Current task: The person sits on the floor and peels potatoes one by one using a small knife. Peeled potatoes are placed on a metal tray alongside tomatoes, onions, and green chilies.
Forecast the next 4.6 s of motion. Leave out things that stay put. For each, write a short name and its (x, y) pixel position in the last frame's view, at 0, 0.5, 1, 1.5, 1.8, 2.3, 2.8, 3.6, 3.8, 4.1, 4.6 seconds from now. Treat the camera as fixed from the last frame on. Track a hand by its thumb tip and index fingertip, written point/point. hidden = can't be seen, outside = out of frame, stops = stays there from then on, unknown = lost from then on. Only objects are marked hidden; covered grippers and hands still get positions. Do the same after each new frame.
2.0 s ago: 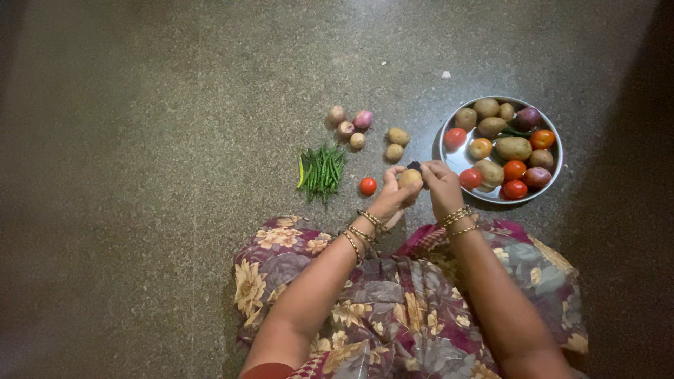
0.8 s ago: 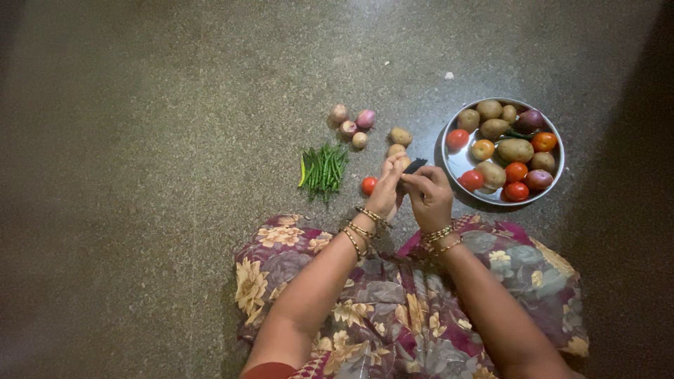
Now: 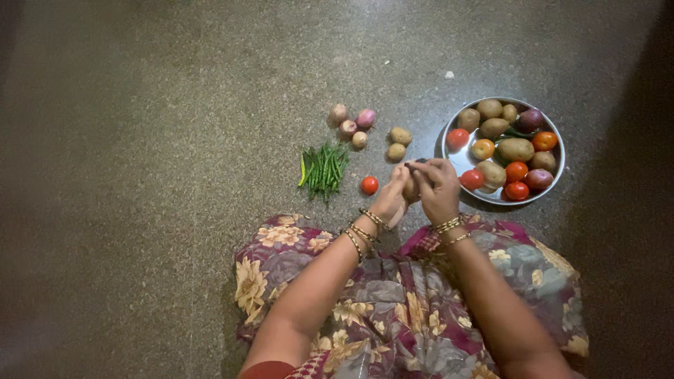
light brown potato: (412, 183) (390, 166) (413, 185) (406, 181) (394, 168) (399, 168) (417, 184) (395, 168) (409, 183) (414, 184) (391, 165)
small black scraper: (417, 163) (400, 170) (416, 163) (416, 162) (408, 163) (411, 166) (422, 166) (408, 168) (413, 168) (418, 166) (401, 169)
left hand: (403, 169)/(415, 163) (367, 155)/(393, 151) (405, 170)/(416, 165) (398, 166)/(403, 158) (387, 161)/(393, 154) (392, 163)/(399, 154) (415, 182)/(412, 165) (385, 159)/(394, 153) (400, 168)/(409, 166) (412, 177)/(412, 169) (378, 160)/(383, 152)
right hand: (417, 173)/(415, 164) (394, 190)/(392, 186) (420, 171)/(419, 164) (415, 175)/(412, 166) (403, 183)/(402, 176) (399, 186)/(399, 180) (431, 164)/(428, 163) (411, 178)/(410, 171) (421, 171)/(419, 166) (426, 165)/(422, 162) (396, 187)/(394, 180)

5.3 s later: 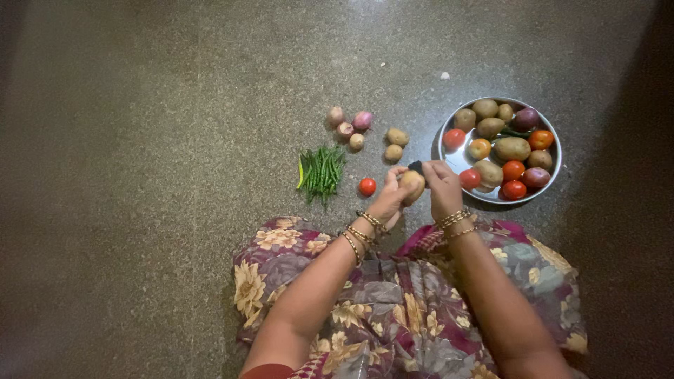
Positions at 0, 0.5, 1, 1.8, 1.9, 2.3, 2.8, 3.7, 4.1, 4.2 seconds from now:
light brown potato: (412, 184) (390, 168) (398, 168) (406, 184) (404, 181) (395, 168) (414, 185) (406, 182) (407, 177) (402, 178)
small black scraper: (416, 166) (398, 173) (409, 168) (408, 166) (405, 165) (399, 175) (418, 165) (413, 163) (414, 161) (408, 161)
left hand: (413, 181)/(406, 170) (380, 162)/(388, 156) (390, 163)/(400, 159) (409, 175)/(408, 158) (399, 173)/(401, 160) (387, 164)/(393, 151) (412, 179)/(414, 163) (394, 164)/(408, 157) (399, 166)/(404, 158) (395, 164)/(399, 158)
right hand: (427, 166)/(419, 169) (389, 192)/(389, 186) (401, 186)/(399, 176) (416, 172)/(414, 163) (411, 175)/(411, 166) (398, 186)/(396, 179) (426, 168)/(424, 165) (410, 174)/(408, 164) (423, 164)/(421, 159) (416, 170)/(415, 160)

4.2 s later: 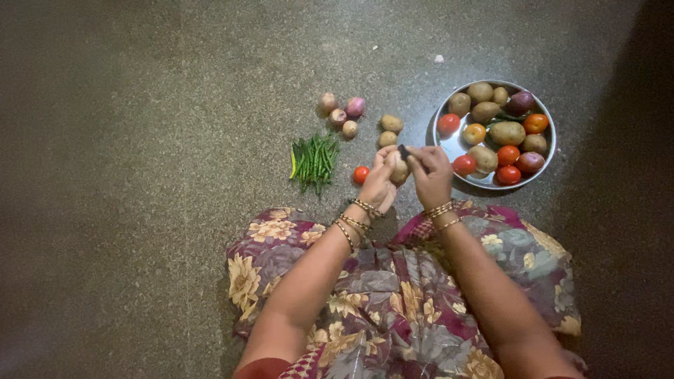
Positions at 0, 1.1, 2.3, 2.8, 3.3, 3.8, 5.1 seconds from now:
light brown potato: (397, 168) (400, 170) (388, 158) (406, 175) (382, 156) (409, 175) (409, 175)
small black scraper: (403, 152) (408, 156) (391, 168) (411, 154) (394, 168) (414, 154) (413, 158)
left hand: (390, 155)/(394, 148) (411, 171)/(398, 157) (376, 151)/(385, 149) (409, 175)/(407, 156) (366, 151)/(378, 142) (402, 167)/(409, 155) (404, 167)/(408, 157)
right hand: (411, 160)/(410, 151) (416, 156)/(411, 161) (391, 178)/(392, 171) (419, 158)/(416, 153) (393, 179)/(392, 171) (420, 158)/(418, 153) (421, 155)/(415, 155)

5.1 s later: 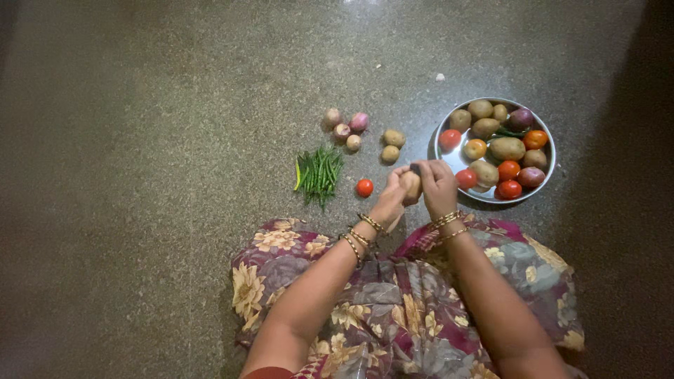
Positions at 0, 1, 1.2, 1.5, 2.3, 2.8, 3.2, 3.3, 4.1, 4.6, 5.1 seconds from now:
light brown potato: (411, 185) (394, 183) (407, 186) (397, 182) (409, 198) (390, 178) (404, 187) (407, 188) (389, 176) (406, 185) (402, 180)
small black scraper: (415, 168) (400, 171) (410, 171) (407, 189) (409, 176) hidden hidden hidden hidden (410, 168) (407, 163)
left hand: (406, 177)/(410, 167) (384, 165)/(396, 166) (398, 171)/(409, 177) (390, 169)/(387, 167) (400, 185)/(413, 178) (374, 166)/(398, 162) (396, 171)/(409, 166) (402, 171)/(413, 170) (381, 167)/(386, 157) (398, 172)/(406, 163) (399, 171)/(402, 165)
right hand: (422, 166)/(417, 166) (406, 178)/(406, 171) (421, 168)/(413, 170) (410, 184)/(404, 187) (418, 171)/(406, 165) (389, 199)/(384, 187) (398, 180)/(397, 170) (401, 175)/(399, 170) (392, 180)/(392, 163) (417, 165)/(407, 161) (414, 161)/(408, 158)

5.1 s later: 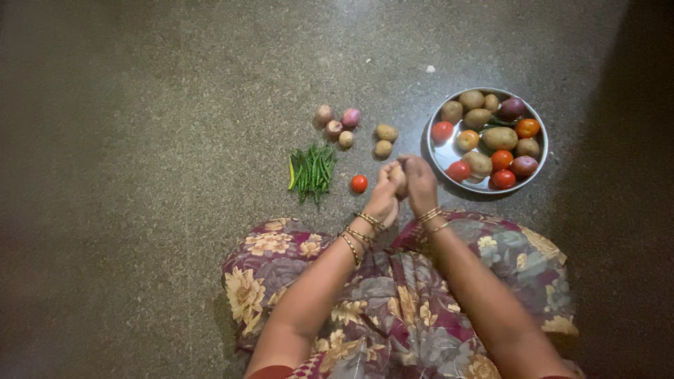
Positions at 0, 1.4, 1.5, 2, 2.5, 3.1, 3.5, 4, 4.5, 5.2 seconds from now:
light brown potato: (398, 179) (382, 168) (377, 164) (390, 184) (403, 191) (377, 179) (403, 191) (376, 178) (397, 190) (387, 180)
small black scraper: (402, 162) (391, 165) (383, 171) (401, 168) (404, 169) (380, 182) (405, 170) (380, 180) (385, 174) (392, 167)
left hand: (394, 170)/(397, 163) (371, 161)/(375, 154) (363, 162)/(369, 154) (383, 170)/(389, 164) (407, 185)/(404, 173) (370, 172)/(381, 162) (409, 195)/(404, 176) (369, 167)/(376, 156) (394, 175)/(405, 183) (380, 171)/(384, 161)
right hand: (409, 160)/(402, 156) (382, 179)/(383, 156) (377, 187)/(373, 163) (397, 177)/(394, 160) (411, 167)/(403, 156) (381, 187)/(377, 166) (412, 164)/(402, 157) (382, 186)/(380, 164) (396, 175)/(392, 162) (393, 174)/(392, 158)

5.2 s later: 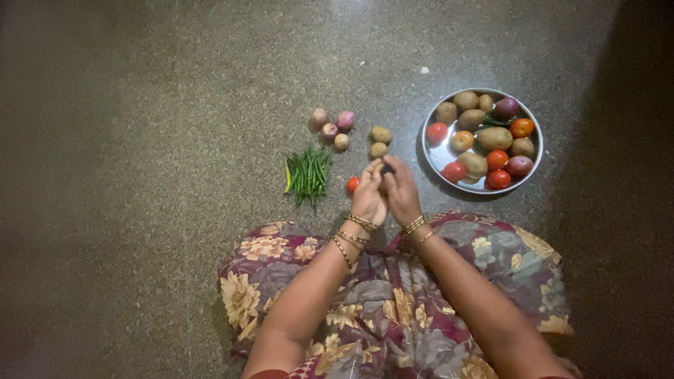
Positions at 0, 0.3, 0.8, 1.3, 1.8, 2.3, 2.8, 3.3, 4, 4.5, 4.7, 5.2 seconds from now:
light brown potato: (382, 181) (377, 180) (394, 192) (367, 173) (393, 196) (392, 195) (368, 180) (381, 191) (371, 186) (390, 182) (393, 161) (381, 153)
small black scraper: (386, 168) (382, 174) (392, 171) (372, 178) (393, 174) (388, 175) (370, 178) (375, 177) (380, 177) (399, 180) (400, 159) (394, 154)
left hand: (375, 172)/(379, 162) (362, 169)/(383, 162) (390, 180)/(392, 176) (357, 170)/(366, 163) (385, 177)/(394, 173) (390, 182)/(393, 175) (350, 167)/(371, 162) (371, 173)/(391, 164) (368, 181)/(366, 173) (368, 179)/(372, 176) (366, 180)/(371, 175) (357, 178)/(365, 175)
right hand: (388, 175)/(386, 160) (374, 187)/(371, 172) (401, 165)/(389, 165) (370, 192)/(365, 171) (400, 170)/(387, 167) (397, 171)/(387, 169) (369, 193)/(360, 176) (382, 183)/(378, 168) (385, 185)/(386, 179) (389, 183)/(392, 173) (389, 160)/(399, 150) (399, 157)/(391, 150)

